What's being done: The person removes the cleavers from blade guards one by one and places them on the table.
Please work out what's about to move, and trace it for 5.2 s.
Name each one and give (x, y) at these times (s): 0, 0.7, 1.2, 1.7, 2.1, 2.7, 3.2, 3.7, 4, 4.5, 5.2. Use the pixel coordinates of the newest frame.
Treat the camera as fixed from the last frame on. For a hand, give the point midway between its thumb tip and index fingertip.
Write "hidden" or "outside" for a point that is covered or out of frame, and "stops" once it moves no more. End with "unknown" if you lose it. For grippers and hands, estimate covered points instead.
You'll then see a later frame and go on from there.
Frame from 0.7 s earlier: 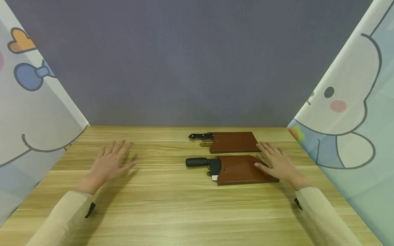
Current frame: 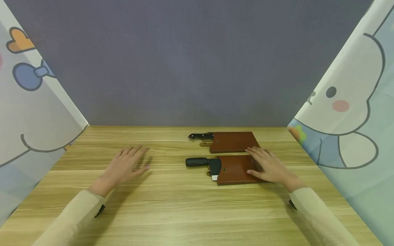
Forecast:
curved brown leather blade guard: (243, 169) (243, 169) (243, 169) (243, 169) (243, 169) (243, 169) (234, 169) stops
left hand: (145, 160) (163, 164) (178, 164) (191, 161) (197, 161) (200, 165) stops
right hand: (249, 163) (240, 169) (235, 170) (232, 170) stops

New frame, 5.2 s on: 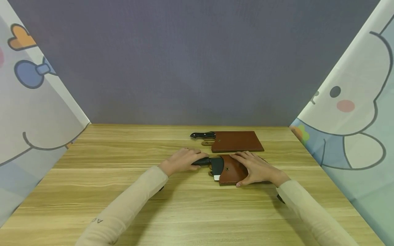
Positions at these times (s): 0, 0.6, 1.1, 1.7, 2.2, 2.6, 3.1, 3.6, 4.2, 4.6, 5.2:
left hand: (204, 165) (204, 163) (204, 162) (204, 162) (204, 161) (203, 161) (202, 161) (202, 161) (200, 160) (198, 161) (196, 162)

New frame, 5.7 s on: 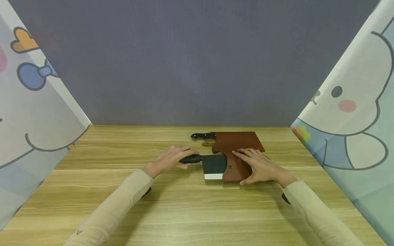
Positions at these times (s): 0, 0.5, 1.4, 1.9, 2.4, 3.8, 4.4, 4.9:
black-bladed cleaver: (210, 165) (209, 165) (205, 165) (204, 165) (201, 166) (193, 166) (187, 165) (179, 165)
curved brown leather blade guard: (242, 168) (243, 167) (244, 167) (246, 167) hidden (249, 169) stops
left hand: (195, 162) (192, 162) (187, 162) (185, 162) (183, 162) (171, 162) (163, 162) (155, 162)

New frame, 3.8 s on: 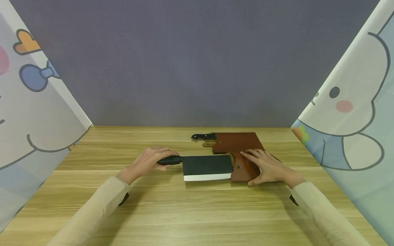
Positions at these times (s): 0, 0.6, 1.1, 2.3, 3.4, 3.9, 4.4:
black-bladed cleaver: (194, 167) (189, 165) (183, 165) (173, 172) (173, 173) (177, 171) (177, 171)
left hand: (172, 163) (164, 163) (156, 163) (147, 170) (148, 173) (148, 172) (152, 167)

